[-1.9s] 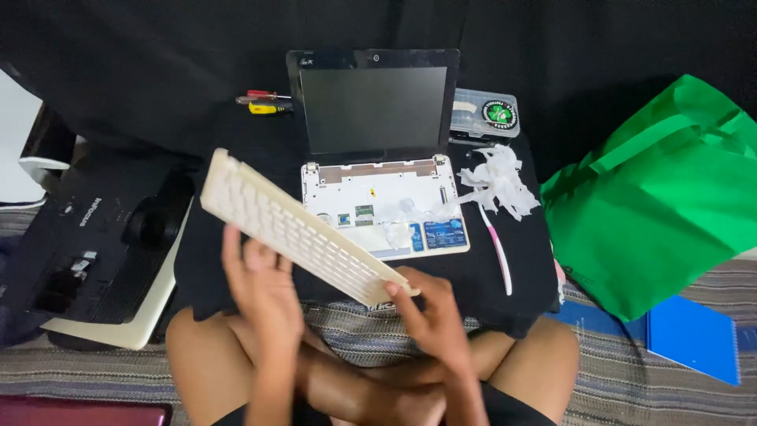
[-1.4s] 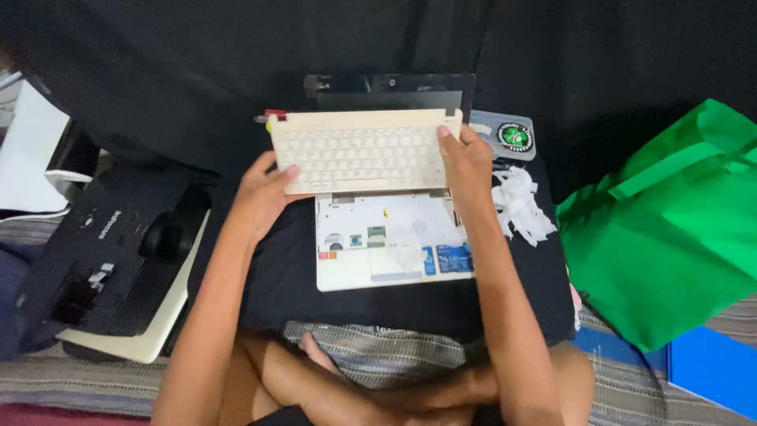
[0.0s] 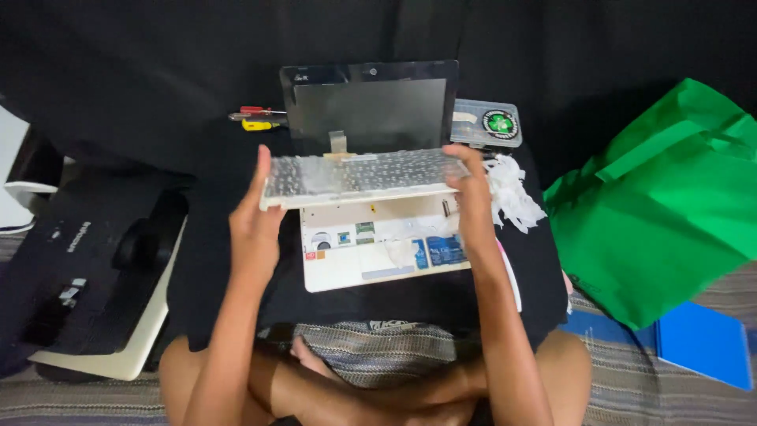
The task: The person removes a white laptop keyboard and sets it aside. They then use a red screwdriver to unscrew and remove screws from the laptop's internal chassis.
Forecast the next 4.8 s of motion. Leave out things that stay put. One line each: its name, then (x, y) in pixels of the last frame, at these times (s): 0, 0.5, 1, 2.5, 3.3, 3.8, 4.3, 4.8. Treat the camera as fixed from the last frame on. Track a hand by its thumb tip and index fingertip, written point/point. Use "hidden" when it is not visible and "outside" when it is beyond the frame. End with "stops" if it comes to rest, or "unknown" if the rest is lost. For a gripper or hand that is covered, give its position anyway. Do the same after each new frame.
white laptop keyboard: (362, 176) (369, 155) (376, 152) (395, 198) (383, 198) (389, 195) stops
left hand: (277, 198)/(262, 154) (283, 140)/(267, 110) (282, 144)/(285, 128) (309, 244)/(326, 231) (424, 224)/(415, 223) (424, 202)/(419, 208) (389, 225)/(393, 215) (383, 217)/(391, 208)
right hand: (449, 184)/(442, 149) (442, 169)/(457, 109) (446, 168)/(444, 122) (473, 196)/(483, 160) (454, 182)/(444, 177) (453, 204)/(452, 165) (454, 206)/(452, 165) (452, 205)/(447, 169)

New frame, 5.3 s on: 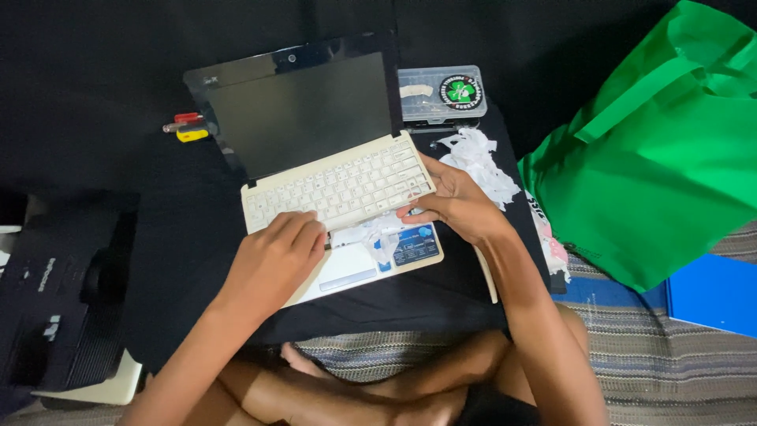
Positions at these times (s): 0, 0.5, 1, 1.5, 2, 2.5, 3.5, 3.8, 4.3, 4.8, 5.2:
white laptop keyboard: (338, 192) (340, 192) (345, 190) (337, 188) (337, 186) (352, 217) (364, 139) (371, 134) (359, 142) (363, 146) (373, 143)
left hand: (325, 238)/(319, 234) (319, 235)/(321, 225) (276, 192)/(266, 171) (272, 178)/(274, 173) (276, 184)/(265, 177) (313, 265)/(319, 265) (344, 199)/(313, 150) (351, 205)/(315, 161) (348, 211)/(308, 174) (351, 216)/(313, 180) (363, 213)/(328, 178)
right hand: (410, 203)/(404, 152) (411, 200)/(405, 154) (413, 195)/(411, 139) (406, 199)/(408, 136) (411, 207)/(407, 136) (439, 203)/(461, 179) (373, 185)/(407, 128) (379, 189)/(397, 141) (375, 193)/(392, 139) (387, 194)/(405, 141) (366, 201)/(386, 143)

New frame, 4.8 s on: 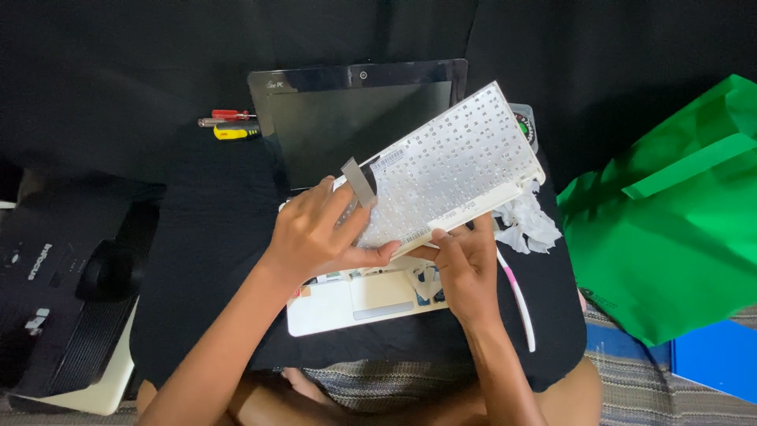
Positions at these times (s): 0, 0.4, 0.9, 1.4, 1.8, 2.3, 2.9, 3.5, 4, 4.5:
white laptop keyboard: (423, 178) (436, 177) (455, 177) (457, 182) (454, 186) (452, 180) (454, 183) (443, 189) (456, 183) (440, 212)
left hand: (401, 249)/(368, 207) (416, 248)/(386, 207) (401, 242)/(403, 229) (394, 235)/(402, 226) (394, 231)/(401, 229) (380, 226)/(369, 192) (372, 218)/(337, 159) (338, 210)/(345, 159) (377, 233)/(388, 225) (354, 207)/(365, 194)
right hand: (440, 230)/(464, 177) (418, 235)/(445, 177) (420, 238)/(445, 196) (416, 233)/(455, 191) (418, 236)/(459, 194) (432, 241)/(458, 202) (431, 242)/(452, 204) (435, 243)/(455, 207) (444, 239)/(468, 197) (565, 244)/(513, 196)

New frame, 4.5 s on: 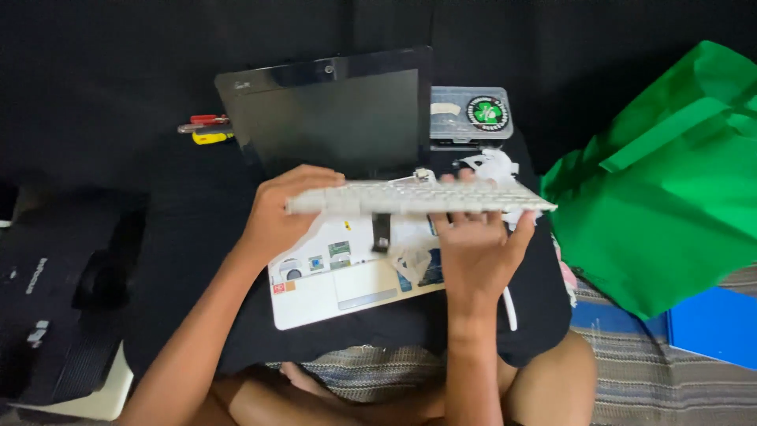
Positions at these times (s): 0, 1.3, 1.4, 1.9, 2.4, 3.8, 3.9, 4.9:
white laptop keyboard: (420, 196) (147, 95) (93, 84) (142, 174) (199, 187) (183, 193) (183, 193) (200, 178)
open white netbook: (345, 180) (345, 180) (345, 180) (345, 180) (345, 180) (351, 182) (348, 183) (371, 186)
small crumpled tissue: (409, 263) (456, 254) (467, 239) (473, 244) (475, 249) (473, 237) (473, 237) hidden
large crumpled tissue wad: (497, 172) (497, 172) (497, 172) (497, 172) (497, 172) (489, 184) (474, 178) (418, 179)
left hand: (334, 197)/(343, 183) (38, 172)/(50, 154) outside (40, 238)/(48, 231) (144, 252)/(143, 268) (245, 135)/(274, 166) (241, 136)/(267, 170) (180, 143)/(177, 157)
right hand: (535, 216)/(489, 175) (445, 234)/(437, 229) (457, 234)/(460, 208) (459, 231)/(470, 204) (463, 229)/(466, 212) (494, 194)/(506, 189) (470, 167)/(473, 156) (444, 50)/(452, 46)

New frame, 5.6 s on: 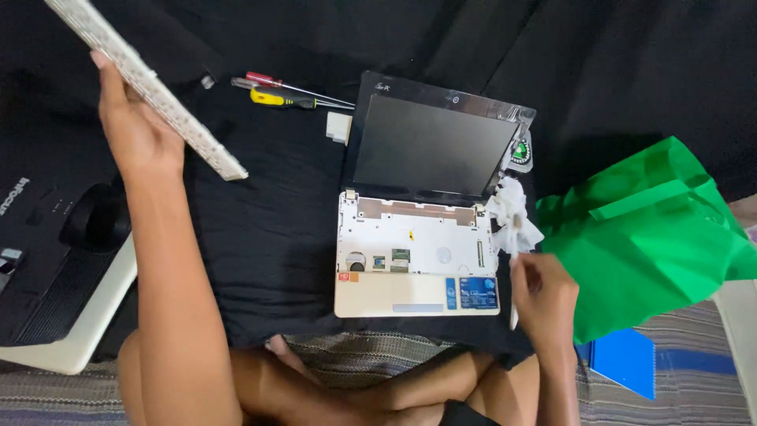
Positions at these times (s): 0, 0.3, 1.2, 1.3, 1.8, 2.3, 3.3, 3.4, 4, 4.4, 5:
white laptop keyboard: (144, 83) (110, 87) (127, 87) (125, 85) (133, 90) (241, 98) (272, 118) stops
open white netbook: (418, 201) (418, 201) (418, 201) (418, 201) (418, 201) (418, 201) (428, 200) (428, 199) (444, 199) (445, 196) (437, 191)
red screwdriver: (287, 88) (287, 88) (277, 94) (276, 93) (339, 62) (466, 177) (471, 180) (471, 179) (472, 238) (424, 273) (423, 228)
pink and white toothbrush: (515, 305) (514, 297) (510, 264) stops
left hand: (100, 58)/(115, 47) (137, 82)/(141, 77) (142, 89)/(159, 78) (141, 88)/(159, 77) (137, 74)/(162, 57) (194, 59)/(203, 67) (360, 146)/(352, 169) (364, 150)/(355, 179) (367, 146)/(353, 188) (372, 152)/(353, 189) (366, 153)/(338, 186)
right hand: (515, 263)/(513, 261) (508, 235)/(515, 235) (285, 92)/(294, 100) (286, 93)/(292, 101) (325, 13)/(318, 30) (457, 180)/(468, 168) (469, 174)/(468, 170) (468, 174)/(468, 171) (485, 241)/(458, 232) (417, 278)/(414, 270) (428, 239)/(405, 217)

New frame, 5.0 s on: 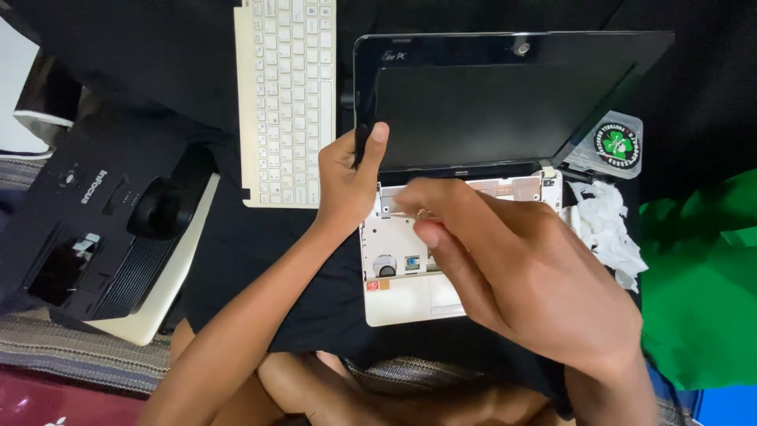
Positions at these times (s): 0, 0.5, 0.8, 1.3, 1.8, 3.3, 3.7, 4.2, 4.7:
red screwdriver: (423, 218) (420, 218) (429, 193) (407, 151) (410, 157) (428, 142) (436, 137) (429, 149) (421, 148)
left hand: (383, 131)/(355, 170) (377, 123)/(349, 168) (383, 122)/(355, 167) (383, 122)/(387, 165) (383, 123)/(365, 163) (385, 125)/(363, 166) (385, 124)/(360, 167) (384, 123)/(371, 165) (372, 145)/(371, 164)
right hand: (427, 233)/(403, 204) (396, 230)/(400, 226) (406, 209)/(386, 191) (395, 144)/(390, 152) (369, 162)/(394, 123) (437, 126)/(425, 100) (444, 124)/(440, 87) (411, 148)/(408, 113) (394, 157)/(406, 120)

